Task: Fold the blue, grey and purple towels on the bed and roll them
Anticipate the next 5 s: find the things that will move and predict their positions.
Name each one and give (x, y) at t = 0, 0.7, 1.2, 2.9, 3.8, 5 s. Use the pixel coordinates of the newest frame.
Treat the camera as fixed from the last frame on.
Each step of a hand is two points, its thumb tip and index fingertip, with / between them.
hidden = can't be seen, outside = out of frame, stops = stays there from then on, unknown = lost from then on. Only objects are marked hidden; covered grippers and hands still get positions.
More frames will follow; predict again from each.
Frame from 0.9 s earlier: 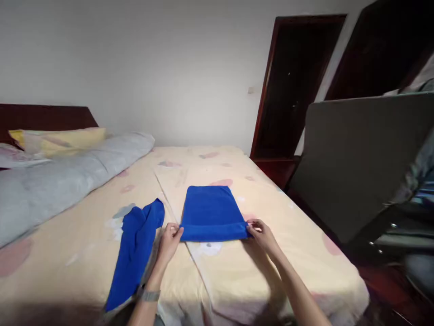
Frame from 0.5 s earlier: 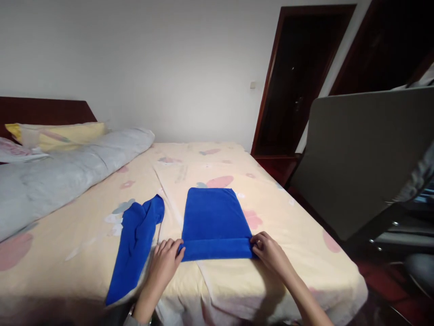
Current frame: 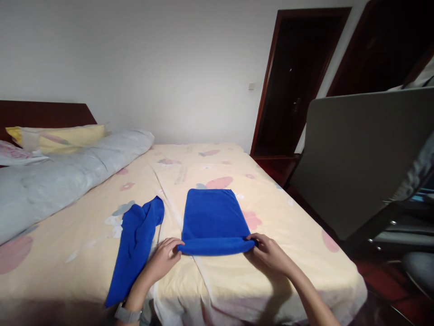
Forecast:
blue towel: (215, 223) (213, 214) (214, 215) (214, 217) (218, 237) (219, 234)
left hand: (179, 251)/(186, 245) (184, 229)/(181, 235) (183, 232)/(183, 234) unknown
right hand: (254, 246)/(246, 239) (247, 224)/(247, 224) (249, 225)/(248, 222) (247, 222)/(248, 222) (262, 261)/(250, 245) (255, 232)/(254, 230)

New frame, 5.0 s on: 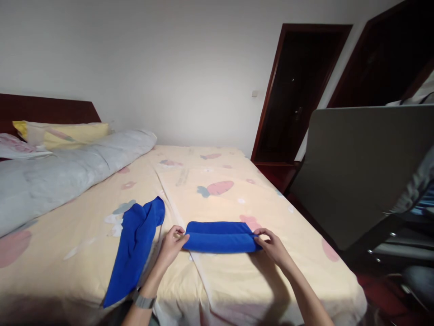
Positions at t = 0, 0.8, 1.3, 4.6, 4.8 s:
blue towel: (220, 237) (218, 227) (220, 230) hidden hidden
blue towel with white tag: (135, 243) (135, 243) (135, 243) (139, 232) (144, 248)
left hand: (189, 235)/(185, 236) (188, 222)/(188, 229) (188, 232)/(190, 224) (124, 258)/(128, 258) (163, 263)/(167, 264)
right hand: (256, 237)/(255, 235) (250, 223)/(248, 220) (249, 230)/(248, 227) unknown

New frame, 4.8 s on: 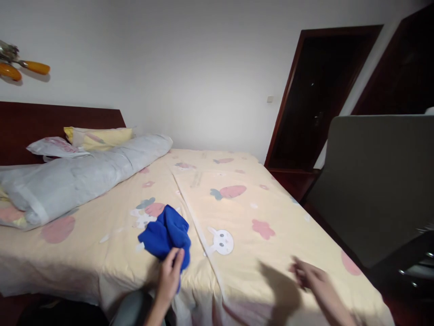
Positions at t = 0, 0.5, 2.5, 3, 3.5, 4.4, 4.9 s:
blue towel with white tag: (167, 237) (189, 265) hidden hidden (260, 269) (229, 198) (227, 225)
left hand: (183, 252)/(185, 255) (213, 278)/(217, 279) unknown
right hand: (275, 254)/(266, 269) (204, 250)/(203, 241) unknown

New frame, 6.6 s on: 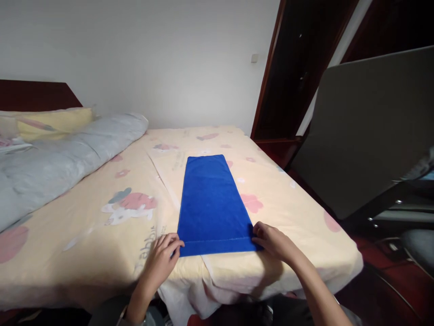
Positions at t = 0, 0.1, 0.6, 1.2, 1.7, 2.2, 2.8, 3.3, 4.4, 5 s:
blue towel with white tag: (212, 206) (213, 206) (212, 206) (212, 200) (212, 200) (212, 202) (211, 201) (211, 196) stops
left hand: (177, 247)/(184, 246) (177, 248)/(185, 249) (174, 254)/(185, 244) (182, 232)/(180, 223) (178, 232)/(177, 225) (179, 237)/(178, 229) (192, 246)/(199, 239) (185, 232)/(188, 228) (182, 218)/(177, 219) (182, 218)/(176, 218)
right hand: (256, 237)/(254, 237) (258, 238)/(252, 238) (260, 249)/(248, 241) (250, 226)/(246, 220) (254, 226)/(250, 223) (255, 233)/(253, 234) (243, 244)/(231, 237) (248, 227)/(241, 223) (246, 215)/(252, 225) (249, 214)/(255, 214)

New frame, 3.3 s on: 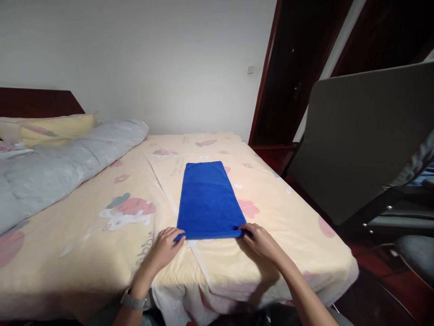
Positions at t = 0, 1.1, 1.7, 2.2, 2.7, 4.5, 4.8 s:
blue towel with white tag: (209, 202) (209, 200) (209, 200) (211, 213) (211, 212) (212, 207) (213, 213)
left hand: (183, 237)/(186, 234) (180, 224)/(175, 224) (180, 224)/(174, 224) (177, 246)/(173, 244) (172, 253)/(181, 248) (180, 232)/(175, 233) (180, 242)/(177, 239)
right hand: (245, 233)/(238, 229) (243, 221)/(249, 231) (245, 220)/(251, 220) (254, 239)/(256, 238) (259, 249)/(247, 242) (252, 230)/(253, 227) (255, 236)/(253, 234)

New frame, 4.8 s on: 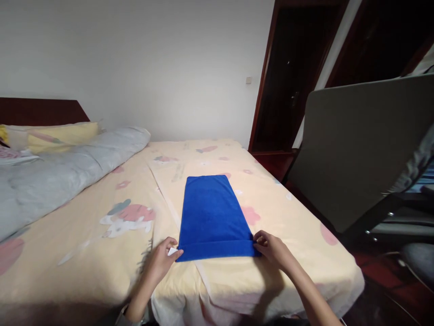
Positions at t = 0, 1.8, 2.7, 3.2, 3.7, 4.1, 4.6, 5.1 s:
left hand: (181, 249)/(177, 246) (181, 233)/(175, 238) (177, 244)/(172, 243) (179, 259)/(184, 252) (176, 243)/(178, 238) (179, 231)/(177, 239) (181, 226)/(176, 227) (182, 248)/(183, 243)
right hand: (256, 243)/(254, 241) (249, 227)/(252, 227) (252, 239)/(255, 239) (257, 257)/(248, 247) (252, 235)/(246, 233) (246, 226)/(246, 227) (246, 224)/(247, 222) (254, 244)/(250, 238)

